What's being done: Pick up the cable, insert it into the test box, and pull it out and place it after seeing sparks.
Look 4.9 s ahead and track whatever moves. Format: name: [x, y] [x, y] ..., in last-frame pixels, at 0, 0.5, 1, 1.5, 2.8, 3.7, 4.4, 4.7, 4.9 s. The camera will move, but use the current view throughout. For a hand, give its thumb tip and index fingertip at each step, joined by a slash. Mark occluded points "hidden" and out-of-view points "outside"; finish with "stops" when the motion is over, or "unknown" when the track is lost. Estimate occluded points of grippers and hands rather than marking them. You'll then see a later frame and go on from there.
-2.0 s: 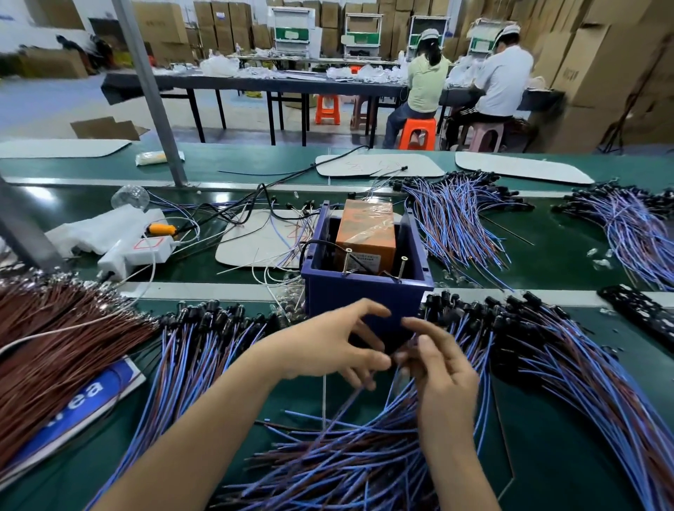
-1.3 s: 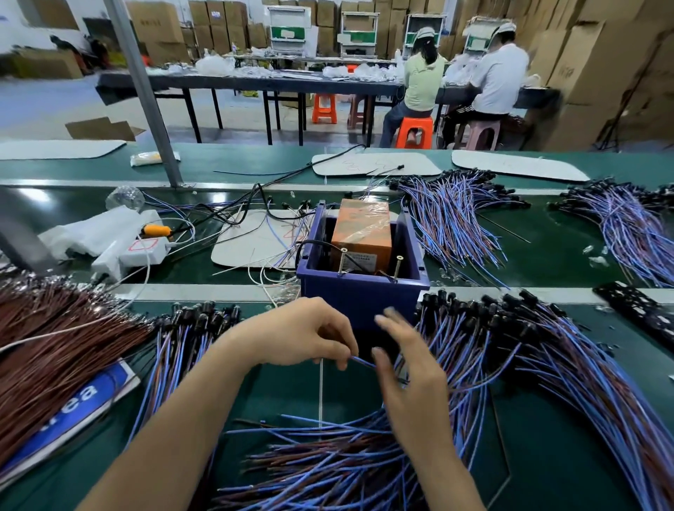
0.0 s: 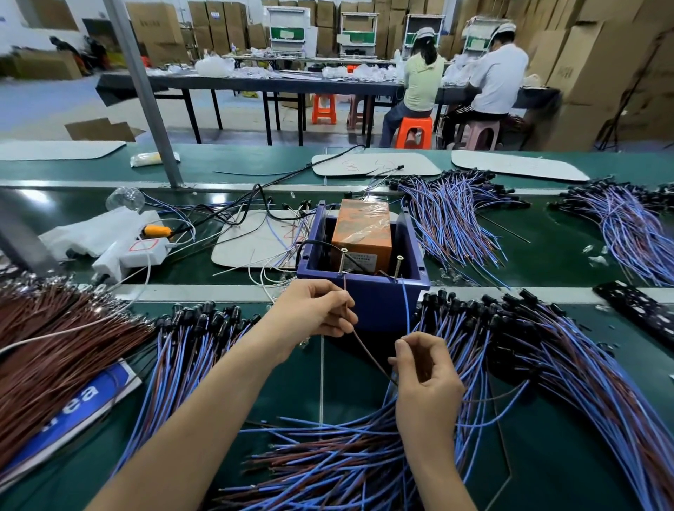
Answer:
blue and brown cable with lamp socket: [421, 398] [420, 406] [419, 405] [401, 343] hidden hidden hidden hidden hidden
blue and brown cable with lamp socket: hidden hidden hidden hidden hidden [405, 361] [417, 370] [395, 371] [390, 378]
left hand: [347, 294]/[353, 308] [342, 290]/[347, 304] [374, 318]/[381, 301] [300, 236]/[328, 261] [177, 333]/[173, 312] [319, 395]/[337, 408] [341, 326]/[351, 309] [351, 300]/[351, 281] [366, 306]/[369, 305]
right hand: [398, 341]/[397, 345] [392, 343]/[390, 347] [378, 347]/[376, 338] [411, 333]/[404, 330] [416, 364]/[404, 366] [468, 290]/[462, 312] [347, 339]/[340, 307] [352, 319]/[345, 310] [366, 315]/[362, 309]

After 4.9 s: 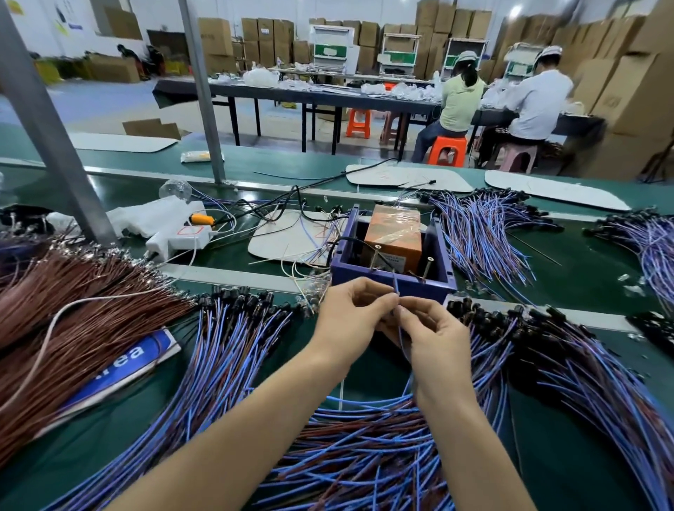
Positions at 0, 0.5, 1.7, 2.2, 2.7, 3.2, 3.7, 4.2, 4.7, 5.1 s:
blue and brown cable with lamp socket: hidden hidden [191, 371] [298, 347] [422, 366] [404, 367] [418, 372] [415, 367] [407, 378] [404, 377]
left hand: [395, 299]/[398, 298] [371, 281]/[377, 289] [229, 296]/[219, 279] [359, 291]/[372, 274] [340, 357]/[351, 369] [357, 344]/[371, 344] [369, 304]/[375, 293] [371, 297]/[376, 298] [370, 285]/[381, 300] [370, 280]/[381, 294]
right hand: [393, 308]/[391, 301] [420, 312]/[421, 296] [331, 391]/[319, 398] [319, 311]/[306, 298] [480, 294]/[462, 310] [385, 309]/[360, 285] [385, 309]/[378, 315] [426, 307]/[423, 302] [417, 321]/[419, 298] [418, 322]/[419, 300]

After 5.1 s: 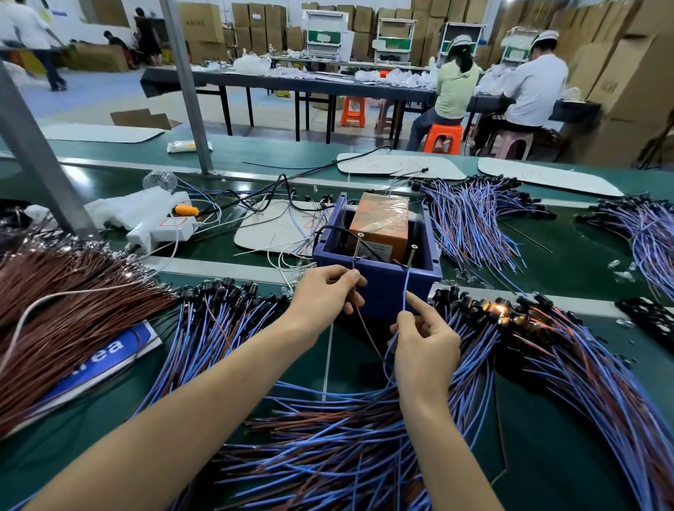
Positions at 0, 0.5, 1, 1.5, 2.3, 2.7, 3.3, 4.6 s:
blue and brown cable with lamp socket: hidden hidden hidden [199, 361] [255, 308] [405, 370] [480, 249] [382, 375]
black socket cap: hidden hidden hidden hidden [271, 169] [298, 336] hidden hidden
left hand: [353, 269]/[365, 284] [360, 284]/[374, 300] [224, 297]/[219, 273] [210, 274]/[223, 263] [275, 186]/[249, 126] [299, 349]/[327, 317] [391, 250]/[401, 212] [360, 267]/[368, 273]
right hand: [402, 311]/[403, 288] [387, 321]/[369, 303] [238, 382]/[219, 378] [167, 354]/[186, 382] [270, 297]/[212, 324] [486, 312]/[473, 303] [481, 203]/[445, 211] [393, 287]/[390, 295]

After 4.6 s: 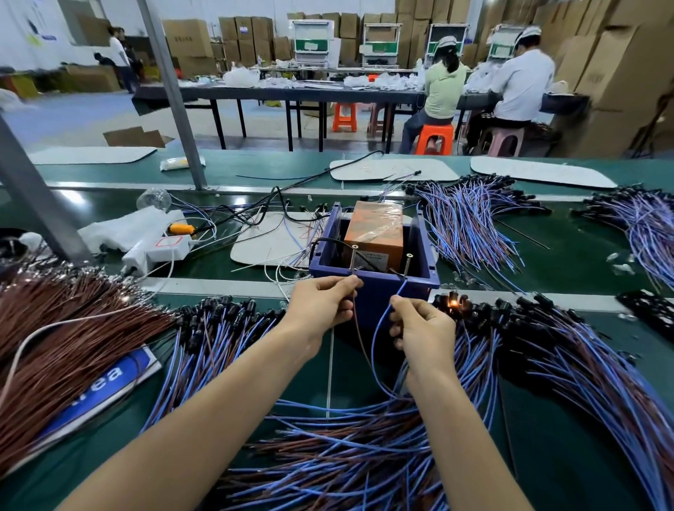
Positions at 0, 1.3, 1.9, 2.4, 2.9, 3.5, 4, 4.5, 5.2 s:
blue and brown cable with lamp socket: hidden [204, 387] [307, 337] [393, 360] [390, 361] [384, 364] [393, 373] [394, 377] hidden
left hand: [357, 279]/[365, 284] [227, 315]/[225, 306] [346, 330]/[351, 297] [280, 360]/[289, 368] [321, 316]/[325, 316] [353, 285]/[358, 290] [348, 286]/[353, 293] [348, 289]/[355, 297] [210, 302]/[206, 274]
right hand: [391, 297]/[389, 306] [286, 409]/[284, 424] [359, 281]/[342, 298] [478, 278]/[473, 303] [311, 318]/[306, 305] [393, 303]/[387, 297] [415, 302]/[407, 293] [420, 302]/[414, 292] [287, 416]/[285, 425]

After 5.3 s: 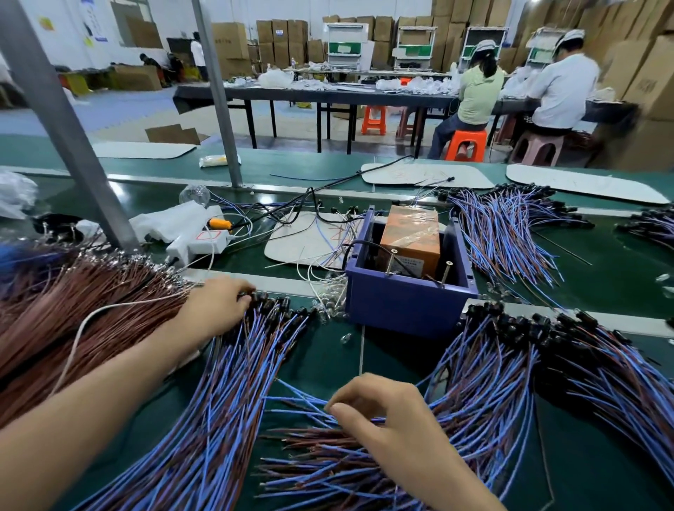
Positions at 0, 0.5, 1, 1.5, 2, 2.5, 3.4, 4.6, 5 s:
blue and brown cable with lamp socket: hidden [229, 370] [221, 354] [383, 361] [446, 359] [425, 372] [419, 378] [437, 401] hidden
left hand: [248, 296]/[251, 283] [250, 297]/[261, 281] [261, 273]/[254, 252] [410, 365]/[423, 322] [354, 362]/[357, 377] [373, 334]/[377, 332] [387, 296]/[386, 293] [365, 373]/[362, 368] [266, 297]/[279, 284]
right hand: [329, 404]/[325, 415] [358, 381]/[347, 395] [378, 378]/[364, 393] [445, 290]/[424, 322] [509, 261]/[546, 318] [372, 327]/[355, 311] [434, 320]/[435, 314] [383, 380]/[373, 377] [333, 410]/[333, 420]

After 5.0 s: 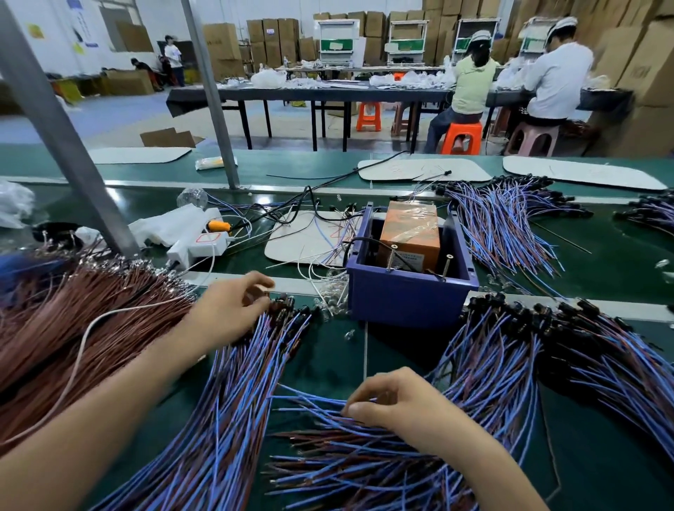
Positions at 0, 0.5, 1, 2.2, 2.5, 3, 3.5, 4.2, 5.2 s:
blue and brown cable with lamp socket: hidden [239, 369] [348, 348] [418, 370] [420, 368] [433, 377] [434, 371] [433, 374] [428, 378]
left hand: [269, 297]/[281, 284] [274, 301]/[268, 284] [370, 332]/[381, 299] [365, 327]/[367, 334] [388, 301]/[387, 291] [385, 284]/[394, 287] [383, 276]/[391, 284] [385, 281]/[394, 289] [386, 292]/[397, 301]
right hand: [340, 406]/[339, 416] [361, 373]/[351, 383] [397, 299]/[371, 313] [367, 328]/[360, 318] [390, 310]/[387, 304] [449, 304]/[448, 299] [445, 299]/[443, 293] [449, 306]/[444, 297] [439, 310]/[435, 305]

